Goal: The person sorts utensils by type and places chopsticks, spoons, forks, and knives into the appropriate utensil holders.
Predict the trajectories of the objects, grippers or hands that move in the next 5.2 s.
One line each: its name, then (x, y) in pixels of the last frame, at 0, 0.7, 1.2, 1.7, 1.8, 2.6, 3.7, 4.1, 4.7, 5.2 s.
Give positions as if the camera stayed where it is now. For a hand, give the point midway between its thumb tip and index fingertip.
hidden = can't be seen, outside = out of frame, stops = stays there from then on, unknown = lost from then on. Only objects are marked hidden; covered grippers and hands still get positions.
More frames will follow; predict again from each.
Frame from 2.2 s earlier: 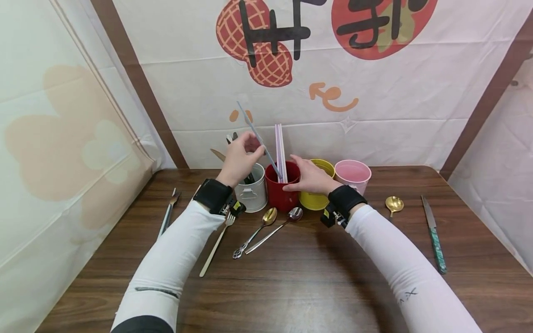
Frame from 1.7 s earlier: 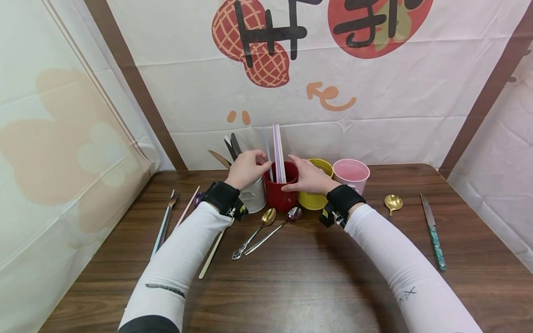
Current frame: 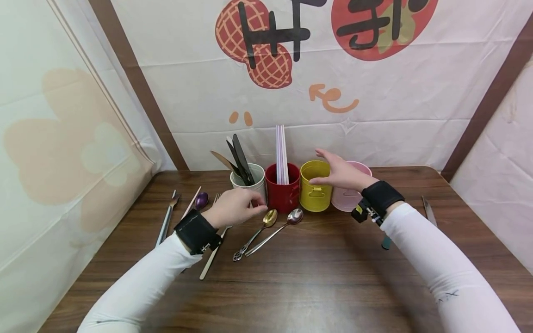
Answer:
gold spoon with ornate silver handle: (257, 234) (257, 234) (255, 236) (258, 232) (258, 232) (277, 209) (306, 154) (314, 165) (322, 168) (322, 168)
left hand: (254, 209) (248, 228) (249, 231) (248, 232) (248, 232) (263, 213) (295, 153) (302, 166) (301, 173) (294, 171)

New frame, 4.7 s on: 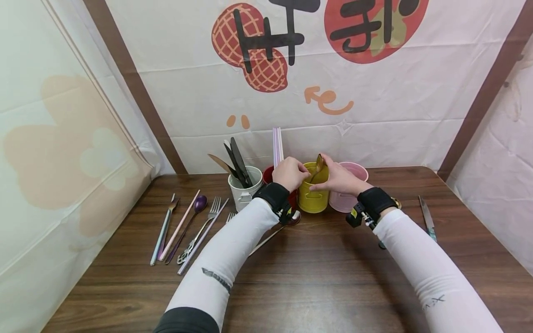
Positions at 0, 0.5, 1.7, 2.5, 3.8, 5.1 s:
silver spoon: (273, 234) (273, 234) (276, 232) (275, 232) (272, 220) (290, 146)
left hand: (298, 174) (291, 172) (262, 237) (261, 236) (259, 224) (283, 149)

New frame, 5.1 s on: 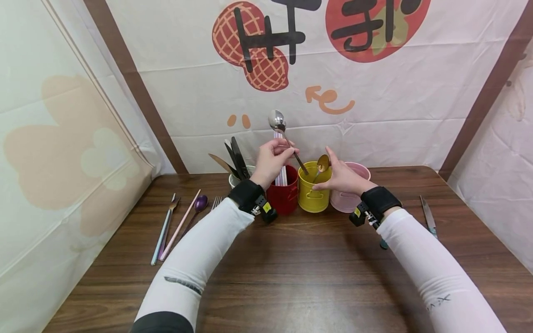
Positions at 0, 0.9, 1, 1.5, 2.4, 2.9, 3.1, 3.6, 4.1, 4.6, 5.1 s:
silver spoon: (291, 145) (303, 163) (304, 163) (328, 159) stops
gold spoon with green handle: (384, 244) (384, 244) (384, 244) (384, 244) (384, 244) (384, 244) (384, 244) (385, 222) (387, 221) (398, 209) (396, 153)
left hand: (284, 149) (292, 171) (293, 172) (297, 170) (298, 173) (304, 171) stops
right hand: (309, 166) (309, 166) (309, 166) (310, 165) (333, 163) (379, 197) (380, 214) (376, 222) (376, 222) (387, 206) (383, 154)

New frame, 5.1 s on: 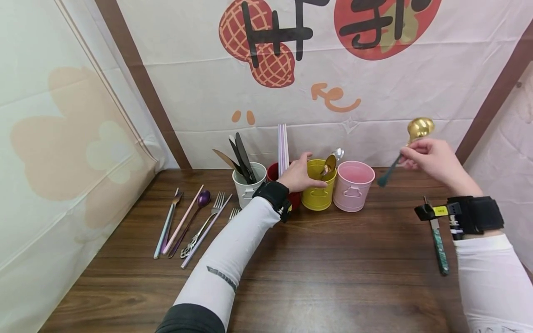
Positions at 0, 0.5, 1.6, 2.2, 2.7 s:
gold spoon with green handle: (405, 153) (350, 139) (326, 166) (313, 166) (313, 166)
right hand: (389, 154) (337, 140) (317, 172) (320, 168) (349, 163)

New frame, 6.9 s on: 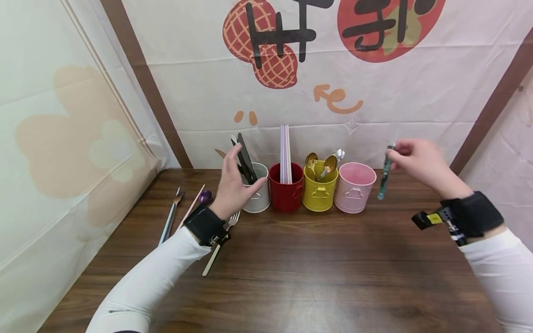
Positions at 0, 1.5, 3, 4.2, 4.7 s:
knife with teal patterned handle: (390, 157) (269, 147) (255, 153) stops
left hand: (242, 162) (238, 180) (232, 181) (215, 239) (213, 237)
right hand: (376, 155) (256, 159) (273, 164) (350, 173) (348, 176)

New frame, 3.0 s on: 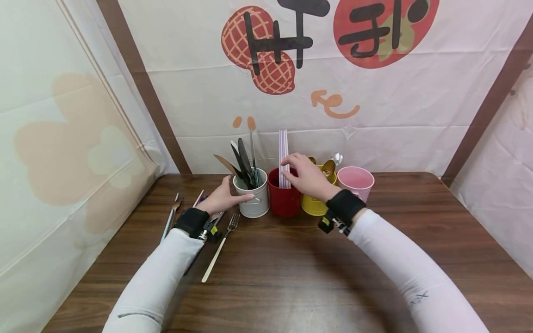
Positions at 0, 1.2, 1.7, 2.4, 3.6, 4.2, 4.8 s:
fork with cream handle: (221, 247) (221, 247) (220, 245) (217, 240) (319, 154) (341, 162) (343, 168)
left hand: (231, 186) (214, 243) (212, 242) (210, 238) (310, 157) (331, 163) (330, 174)
right hand: (272, 168) (347, 177) stops

